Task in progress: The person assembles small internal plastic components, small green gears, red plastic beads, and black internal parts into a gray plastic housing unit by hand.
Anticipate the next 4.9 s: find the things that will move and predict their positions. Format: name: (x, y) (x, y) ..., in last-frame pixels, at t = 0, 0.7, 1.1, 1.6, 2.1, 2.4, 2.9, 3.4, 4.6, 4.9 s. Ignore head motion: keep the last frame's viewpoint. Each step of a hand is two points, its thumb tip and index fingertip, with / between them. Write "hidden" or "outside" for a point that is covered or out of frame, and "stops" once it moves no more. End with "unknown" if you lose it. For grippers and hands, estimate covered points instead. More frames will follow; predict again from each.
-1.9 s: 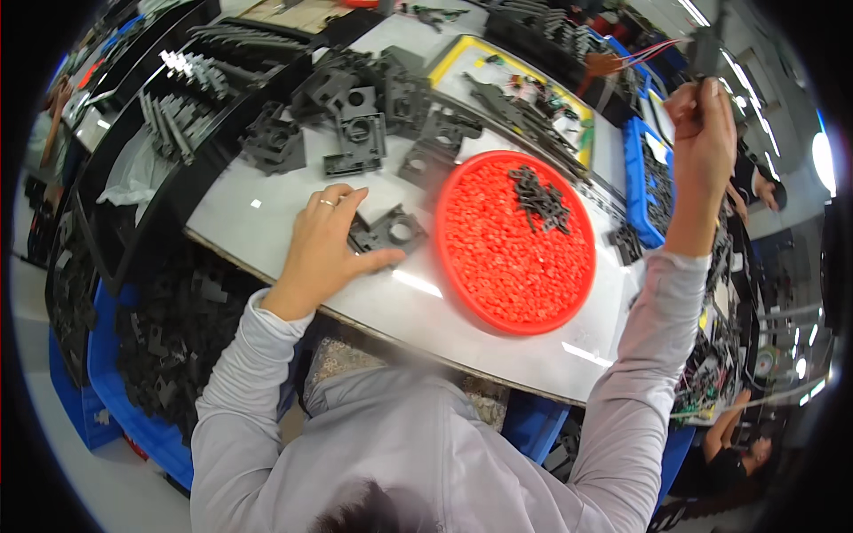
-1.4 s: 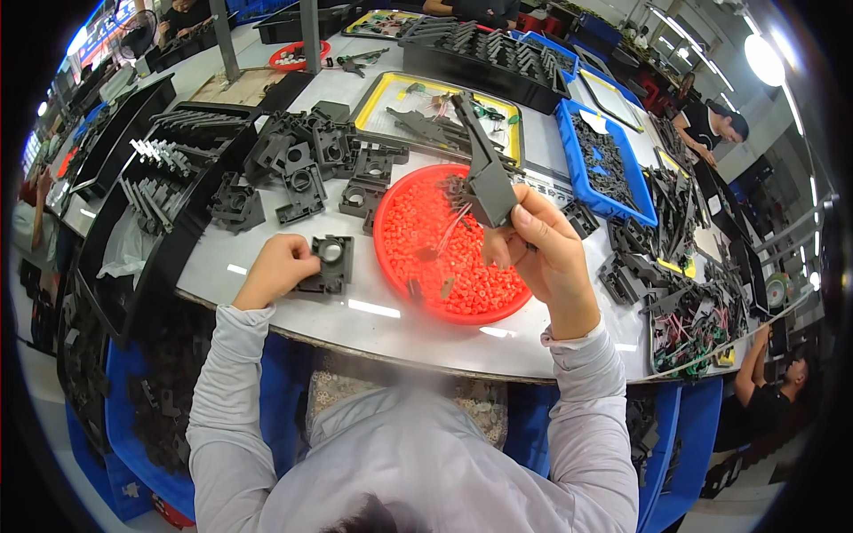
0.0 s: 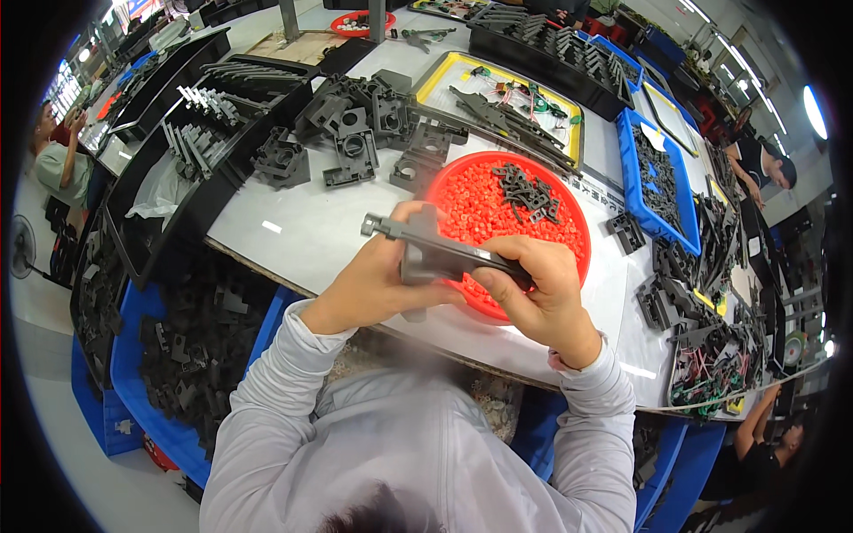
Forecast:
gray housing half with round hole: (420, 260) (443, 266) (456, 278) (390, 257) (420, 272) (451, 279) (451, 270) stops
long gray plastic rail with wired components: (446, 249) (447, 259) (460, 277) (367, 210) (390, 226) (440, 238) (447, 257) (447, 262) (449, 269) (452, 271)
small dark gray plastic clip: hidden hidden hidden (555, 219) (518, 223) (497, 257) (501, 262) (499, 261) hidden hidden
left hand: (456, 303)/(446, 216) (456, 300)/(464, 238) (465, 305)/(467, 245) (406, 270)/(423, 205) (428, 281)/(449, 239) (469, 282)/(480, 247) (476, 298)/(478, 246) stops
right hand: (473, 281)/(474, 258) (479, 286)/(489, 269) (482, 308)/(512, 293) (565, 228)/(565, 221) (526, 234)/(526, 224) (510, 277)/(505, 261) (539, 232)/(538, 224) (536, 236)/(534, 226) (507, 279)/(493, 259) (505, 278)/(492, 255)

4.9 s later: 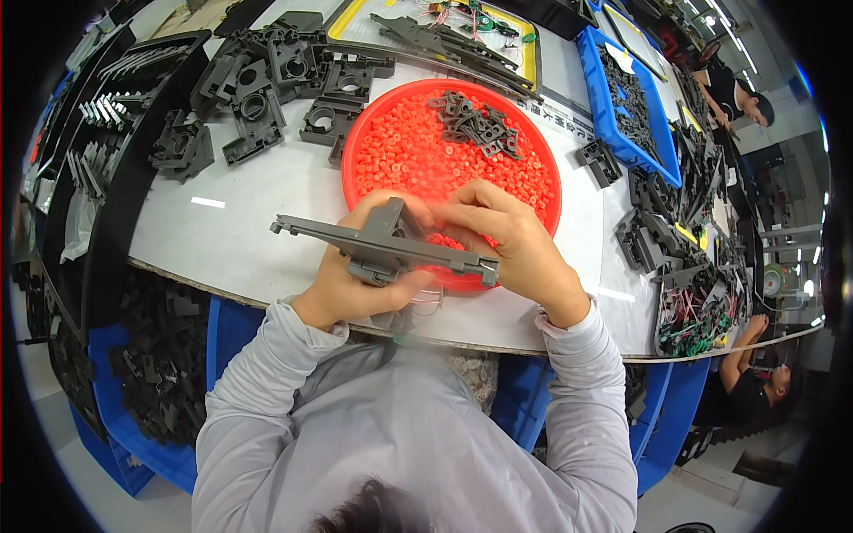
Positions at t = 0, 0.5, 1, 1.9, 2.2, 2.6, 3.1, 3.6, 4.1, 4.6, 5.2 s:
gray housing half with round hole: (386, 249) (386, 250) (380, 251) (372, 249) (376, 250) (375, 249) stops
long gray plastic rail with wired components: (384, 248) (385, 251) (370, 253) (338, 259) (338, 259) (341, 258) (349, 263) (359, 259) (357, 247) (346, 225) (344, 253)
small dark gray plastic clip: hidden (444, 224) hidden hidden hidden hidden hidden hidden hidden hidden (425, 206)
left hand: (428, 280)/(420, 213) (429, 284)/(421, 215) (417, 284)/(412, 210) (394, 281)/(396, 200) (398, 279)/(395, 203) (399, 279)/(396, 199) (404, 281)/(404, 204) (409, 285)/(407, 204) (409, 269)/(404, 199) (403, 251)/(396, 190) (408, 268)/(397, 195)
right hand: (457, 240)/(436, 215) (465, 224)/(456, 200) (439, 233)/(436, 213) (430, 225)/(421, 196) (434, 227)/(432, 213) (431, 229)/(436, 219) (434, 225)/(440, 213) (430, 223)/(436, 212) (431, 223)/(433, 211) (437, 227)/(428, 211) (442, 223)/(437, 199)

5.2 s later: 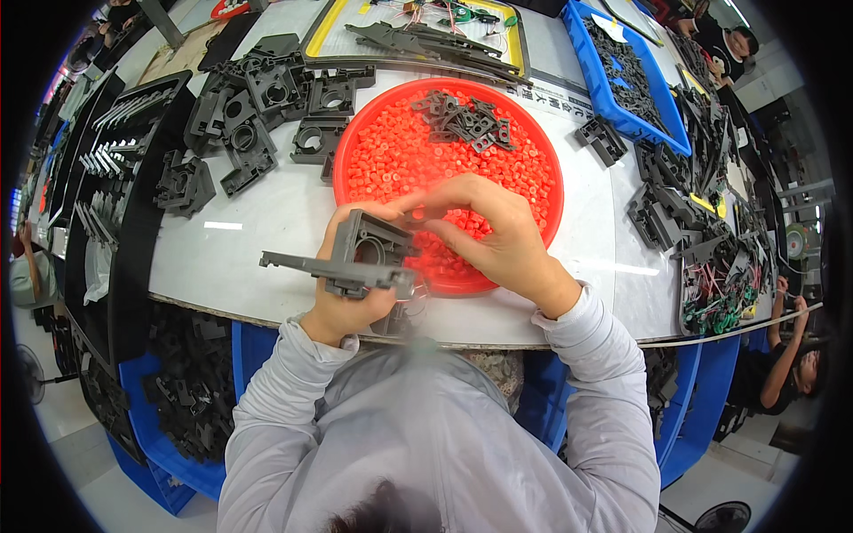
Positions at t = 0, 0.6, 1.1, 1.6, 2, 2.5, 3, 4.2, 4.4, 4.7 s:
gray housing half with round hole: (371, 257) (378, 261) (380, 259) (382, 262) (379, 256) (374, 261) (373, 276) (373, 311) (369, 312) (359, 315)
long gray plastic rail with wired components: (340, 270) (350, 281) (357, 268) (362, 272) (350, 260) (345, 274) (320, 272) (370, 341) (370, 343) (348, 346)
small dark gray plastic clip: (416, 213) (435, 224) (439, 233) (436, 236) (434, 239) (431, 242) (426, 262) (408, 296) (406, 298) (402, 300)
small red plastic bead: hidden hidden (475, 247) (440, 238) (439, 236) hidden hidden hidden hidden hidden
left hand: (404, 278)/(386, 206) (412, 283)/(396, 212) (409, 287)/(403, 214) (408, 295)/(404, 219) (404, 285)/(399, 214) (400, 288)/(397, 215) (395, 289)/(384, 219) (398, 411)/(392, 252) (392, 417)/(389, 251) (359, 417)/(371, 240)
right hand: (437, 228)/(428, 204) (497, 251)/(494, 244) (485, 248)/(484, 241) (452, 235)/(452, 230) (444, 235)/(442, 227) (443, 238)/(438, 227) (449, 267)/(443, 252) (448, 340)/(435, 315) (443, 338)/(425, 314) (441, 340)/(420, 321)

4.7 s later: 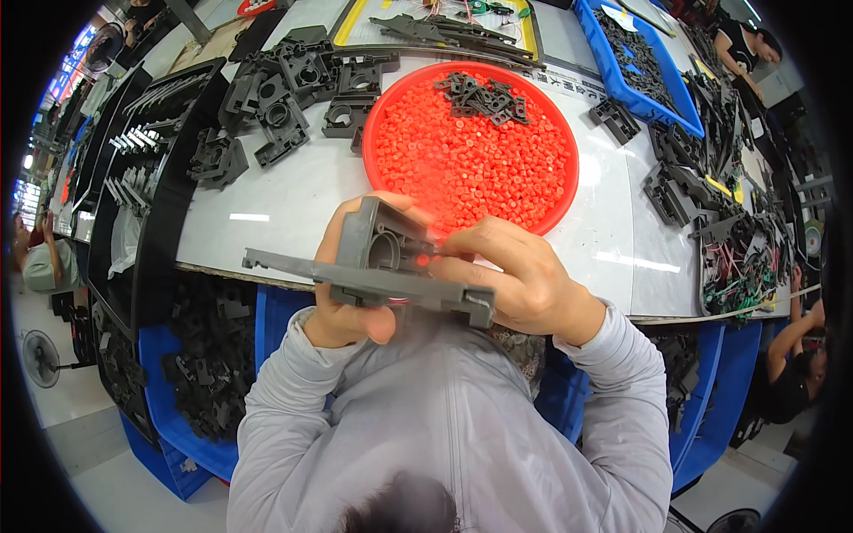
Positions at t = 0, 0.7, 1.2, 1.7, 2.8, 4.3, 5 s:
gray housing half with round hole: (382, 249) (354, 234) (336, 232) (337, 233) (360, 233) (362, 250) (366, 248)
long gray plastic rail with wired components: (371, 280) (323, 257) (299, 242) (304, 246) (329, 258) (309, 284) (309, 287)
small dark gray plastic clip: (424, 248) (420, 249) (395, 236) (395, 230) hidden hidden hidden
small red plastic bead: (422, 261) (407, 248) hidden hidden hidden hidden hidden
left hand: (376, 345)/(396, 190) (364, 309)/(375, 171) (340, 283)/(346, 163) (364, 244)/(345, 164) (376, 280)/(370, 171) (366, 306)/(371, 183) (361, 316)/(373, 177)
right hand: (461, 290)/(441, 267) (412, 309)/(402, 246) (444, 291)/(425, 284) (450, 285)/(451, 244) (436, 252)/(442, 231) (425, 265)/(436, 241) (435, 265)/(444, 237)

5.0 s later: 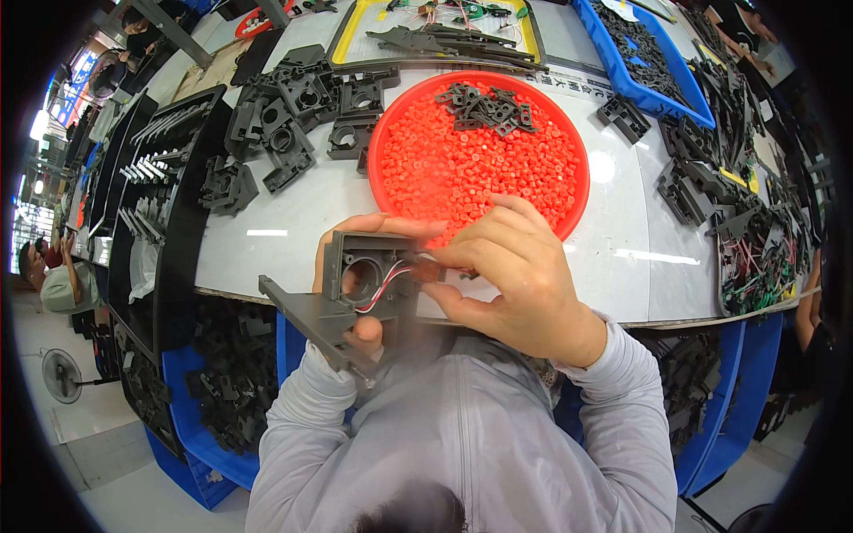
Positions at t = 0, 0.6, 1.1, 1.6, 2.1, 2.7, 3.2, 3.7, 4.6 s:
gray housing half with round hole: (372, 281) (368, 296) (371, 297) (371, 284) (363, 290) (391, 270) (393, 281) (402, 277) (382, 251)
long gray plastic rail with wired components: (319, 321) (311, 355) (315, 357) (324, 328) (316, 332) (362, 280) (357, 253) (357, 241) (340, 229)
left hand: (368, 350)/(376, 205) (352, 392)/(370, 229) (368, 393)/(373, 238) (383, 348)/(374, 215) (370, 360)/(374, 215) (384, 335)/(414, 215) (356, 313)/(422, 223) (406, 264)/(425, 217) (382, 237)/(392, 193)
right hand: (443, 289)/(449, 262) (446, 302)/(447, 275) (445, 305)/(446, 275) (471, 278)/(460, 232) (482, 267)/(463, 245) (427, 360)/(443, 306) (411, 302)/(400, 253) (420, 266)/(413, 243) (420, 292)/(408, 278)

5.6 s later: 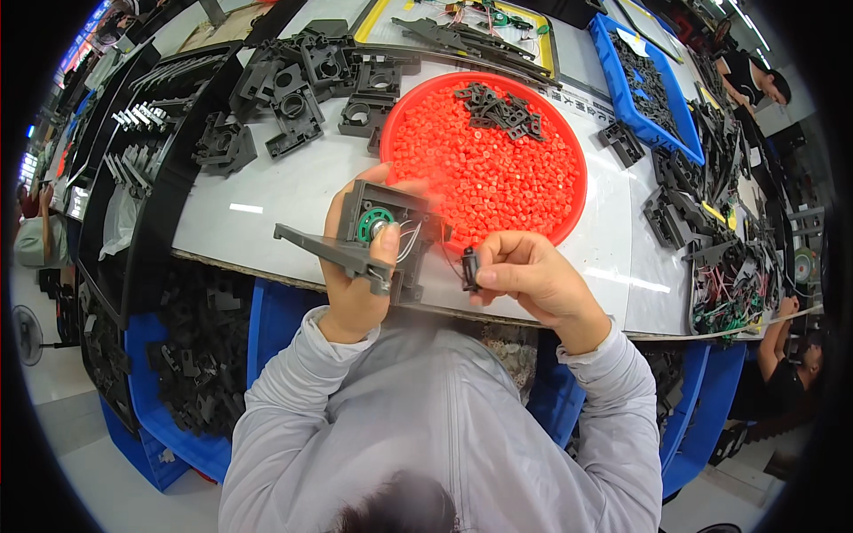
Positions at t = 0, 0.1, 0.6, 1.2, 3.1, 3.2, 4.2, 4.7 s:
gray housing half with round hole: (388, 237) (391, 241) (394, 248) (394, 253) (411, 242) (406, 243) (435, 242) (428, 252)
long gray plastic rail with wired components: (336, 255) (340, 263) (338, 276) (338, 278) (340, 226) (335, 227) (370, 213) (361, 237)
gray housing cover: (621, 143) (621, 143) (621, 143) (621, 143) (626, 144) (625, 144) (618, 227) (525, 265)
small dark gray plastic clip: (445, 232) (446, 233) (449, 240) (449, 245) (459, 246) (454, 246) (484, 248) (477, 255)
left hand: (389, 221)/(384, 166) (392, 225)/(385, 169) (397, 234)/(382, 175) (393, 235)/(383, 189) (394, 215)/(404, 179) (393, 214)/(403, 179) (418, 213)/(431, 180) (387, 273)/(428, 185)
right hand: (482, 263)/(482, 270) (464, 283)/(468, 286) (440, 284)/(440, 286) (435, 281)/(426, 256) (624, 162)/(632, 153) (625, 162)/(633, 156) (617, 223)/(631, 198) (525, 286)/(537, 205)

